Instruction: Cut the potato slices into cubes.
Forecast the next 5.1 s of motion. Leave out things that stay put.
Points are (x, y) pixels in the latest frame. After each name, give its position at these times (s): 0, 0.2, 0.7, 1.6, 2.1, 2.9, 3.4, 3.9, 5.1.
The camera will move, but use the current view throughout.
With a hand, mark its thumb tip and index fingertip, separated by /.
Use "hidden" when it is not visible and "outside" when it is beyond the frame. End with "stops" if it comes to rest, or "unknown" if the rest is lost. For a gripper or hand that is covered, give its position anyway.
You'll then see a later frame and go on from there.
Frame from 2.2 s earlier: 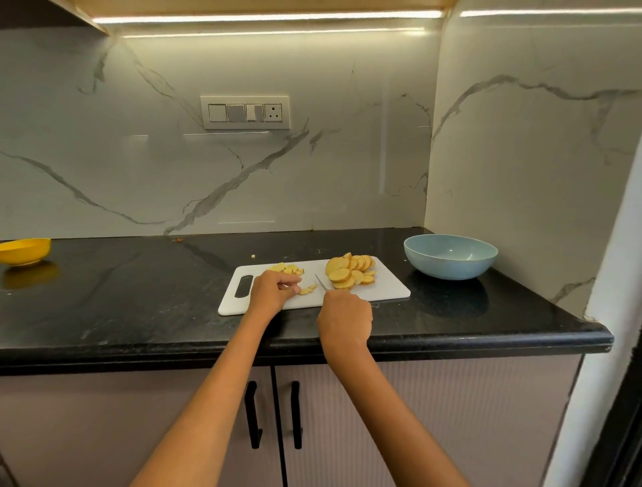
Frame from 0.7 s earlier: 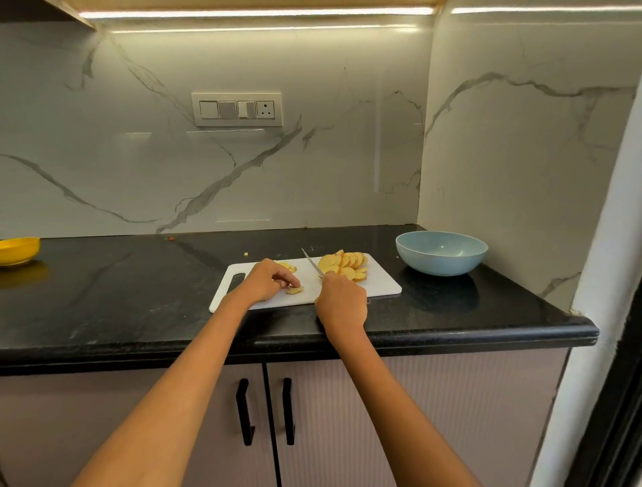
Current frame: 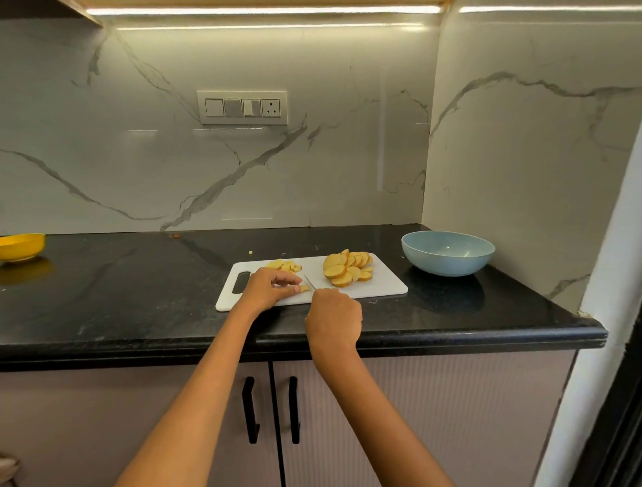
red-handled knife: (313, 287) (309, 287) (309, 292) (302, 294) (297, 289) (300, 290) (309, 289) (308, 291) (304, 232)
small potato slice piece: (303, 288) (301, 288) (297, 288) (295, 289) (293, 288) (295, 288) (294, 287) (292, 286) (292, 278)
left hand: (300, 287)/(301, 279) (299, 288)/(301, 281) (291, 284)/(290, 276) (291, 288)/(292, 281) (291, 286)/(290, 282) (291, 286)/(292, 285) (291, 285)/(290, 283) (293, 281)/(288, 278) (311, 284)/(311, 283)
right hand: (321, 295)/(320, 289) (318, 297)/(317, 291) (313, 307)/(318, 300) (306, 307)/(311, 299) (303, 299)/(306, 293) (308, 296)/(308, 291) (320, 293)/(319, 289) (318, 298)/(320, 291) (315, 249)/(318, 224)

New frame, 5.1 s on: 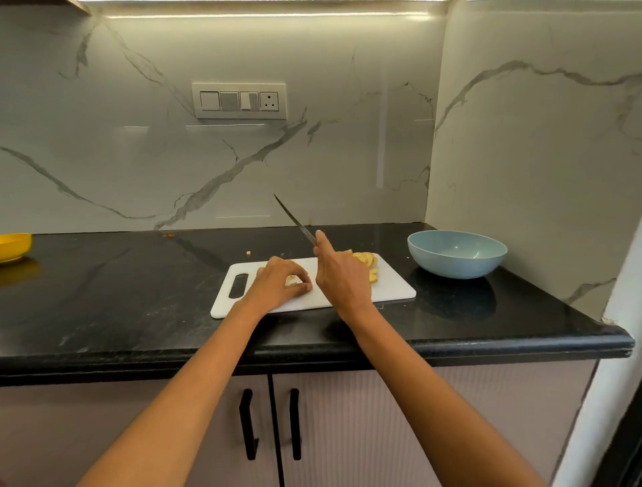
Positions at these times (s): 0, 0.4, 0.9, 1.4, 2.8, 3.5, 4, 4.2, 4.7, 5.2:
red-handled knife: (306, 232) (333, 211) (345, 212) (352, 208) (321, 280) (310, 282) (321, 288) (327, 274) (344, 245) (347, 246)
small potato slice piece: (293, 281) (280, 280) (275, 276) hidden hidden hidden hidden hidden hidden hidden
round potato slice: (337, 273) (337, 273) (337, 273) (341, 272) (306, 287) (304, 287) (305, 287) (306, 286) (310, 283) (307, 289)
left hand: (312, 288)/(313, 286) (287, 267)/(293, 264) (274, 267)/(282, 261) (348, 273)/(329, 253) (311, 290)/(300, 266) (310, 291)/(300, 271) (311, 289)/(299, 269) (311, 287)/(300, 266) (314, 291)/(306, 273) (291, 278)/(295, 265)
right hand: (318, 251)/(321, 224) (342, 223)/(346, 206) (353, 222)/(358, 208) (356, 217)/(362, 204) (332, 291)/(332, 285) (322, 295)/(321, 289) (331, 298)/(332, 291) (335, 287)/(336, 288) (352, 252)/(354, 241) (354, 252)/(356, 243)

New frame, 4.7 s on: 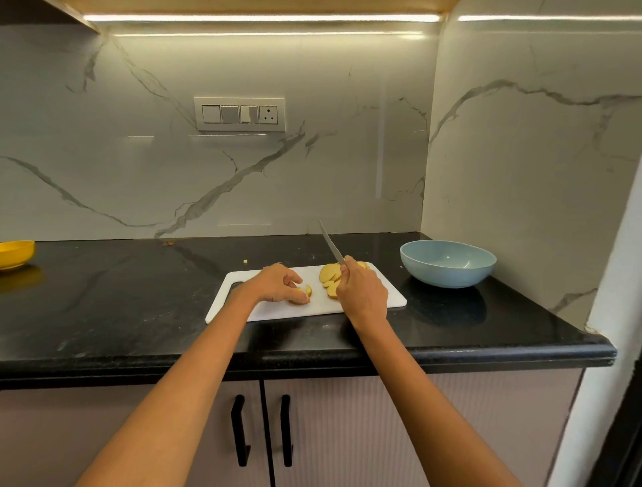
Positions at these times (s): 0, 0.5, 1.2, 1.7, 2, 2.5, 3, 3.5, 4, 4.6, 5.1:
thick potato slice: (333, 290) (333, 290) (333, 290) (333, 290) (333, 290) (333, 292) (333, 290) (332, 283) (327, 284) (306, 293) (272, 301)
left hand: (308, 299)/(301, 281) (286, 287)/(290, 273) (311, 292)/(312, 275) (317, 283)/(332, 279) (322, 286)/(326, 283) (330, 287)/(329, 282) (334, 283)/(335, 278) (327, 283)/(331, 280) (321, 281)/(324, 277) (303, 281)/(310, 292) (273, 307)/(270, 292)
right hand: (345, 262)/(347, 251) (346, 261)/(349, 252) (345, 261)/(350, 249) (352, 259)/(356, 249) (352, 260)/(356, 248) (353, 260)/(358, 249) (354, 260)/(358, 250) (355, 260)/(360, 248) (355, 261)/(358, 254) (353, 261)/(359, 250) (335, 272)/(338, 274)

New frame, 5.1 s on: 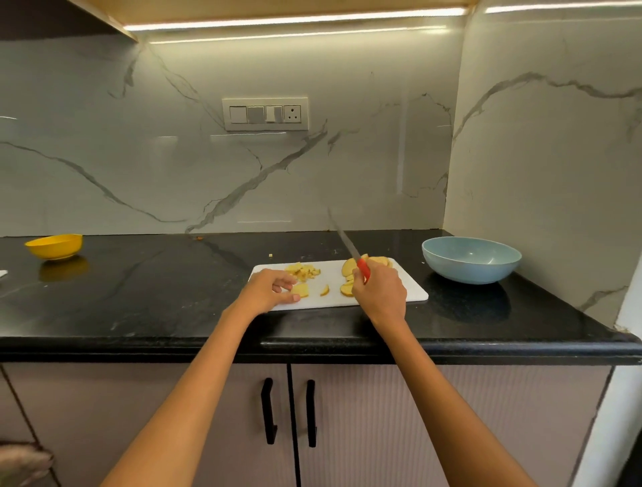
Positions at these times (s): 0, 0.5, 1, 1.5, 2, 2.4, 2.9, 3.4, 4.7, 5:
red-handled knife: (354, 252) (316, 270) (338, 256) (320, 293) (309, 285) (312, 296) (314, 293) (304, 286) (343, 253) (333, 288)
thick potato slice: (300, 290) (312, 290) (313, 290) (312, 291) (306, 289) (312, 291) stops
left hand: (298, 298)/(295, 283) (315, 288)/(308, 275) (310, 290)/(309, 277) (309, 293)/(310, 287) (308, 291)/(309, 286) (308, 291)/(308, 287) (300, 287)/(305, 286) (303, 289)/(305, 286) (307, 293)/(324, 285) (317, 291)/(311, 277)
right hand: (358, 266)/(360, 268) (328, 288)/(330, 286) (338, 266)/(341, 270) (321, 306)/(329, 297) (312, 301)/(313, 292) (317, 312)/(317, 306) (316, 310)/(321, 300) (310, 301)/(310, 292) (354, 273)/(354, 245) (342, 301)/(343, 293)

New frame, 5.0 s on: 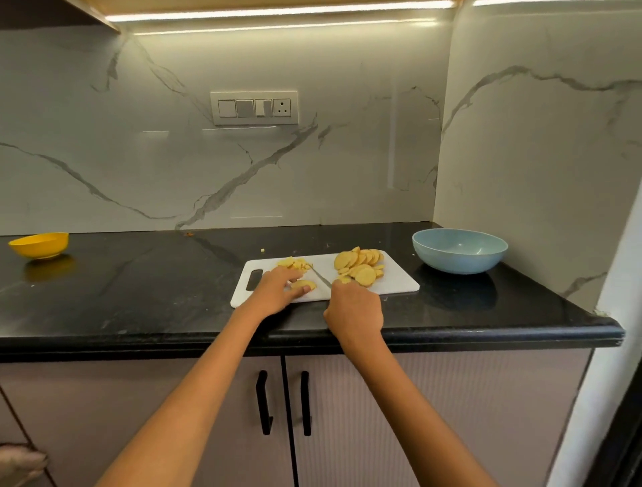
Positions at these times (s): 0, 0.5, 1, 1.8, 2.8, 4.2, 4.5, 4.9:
red-handled knife: (326, 281) (316, 284) (316, 287) (313, 289) (310, 287) (303, 286) (307, 295) (313, 285)
left hand: (310, 285)/(304, 271) (305, 286)/(301, 276) (307, 285)/(306, 277) (307, 284)/(307, 282) (302, 285)/(301, 280) (297, 285)/(298, 281) (297, 284)/(297, 280) (284, 275)/(285, 276)
right hand: (335, 293)/(336, 286) (321, 297)/(323, 291) (319, 298)/(323, 292) (320, 301)/(320, 296) (313, 299)/(319, 292) (308, 296)/(312, 287) (315, 309)/(315, 303) (319, 303)/(322, 295)

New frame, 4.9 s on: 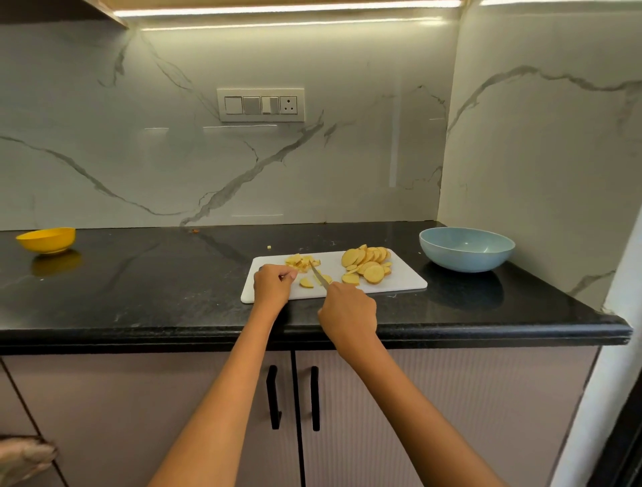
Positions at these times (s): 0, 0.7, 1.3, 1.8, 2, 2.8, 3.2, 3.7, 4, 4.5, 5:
red-handled knife: (323, 280) (312, 284) (325, 276) (340, 225) (337, 217) (352, 208) (356, 206) (358, 204) (362, 203) (348, 223) (332, 239)
thick potato slice: (309, 282) (310, 279) (311, 279) (318, 277) (312, 271) (309, 266) (309, 267) (296, 264) (296, 264) hidden hidden
half-round potato slice: (351, 278) (351, 278) (351, 278) (351, 278) (351, 278) (351, 278) (351, 278) (349, 279) (347, 280) (336, 283) (336, 283)
left hand: (293, 270)/(294, 271) (302, 281)/(297, 277) (301, 280)/(298, 276) (327, 273)/(325, 269) (327, 273)/(324, 271) (310, 271)/(309, 263) (302, 271)/(305, 256) (356, 273)/(355, 262) (351, 273)/(355, 268) (320, 278)/(325, 268) (333, 266)/(332, 253)
right hand: (330, 297)/(332, 290) (317, 293)/(322, 284) (334, 293)/(336, 282) (350, 240)/(349, 222) (348, 232)/(347, 211) (361, 221)/(361, 206) (363, 218)/(364, 204) (362, 214)/(364, 201) (366, 213)/(369, 200) (344, 243)/(349, 237) (337, 267)/(336, 260)

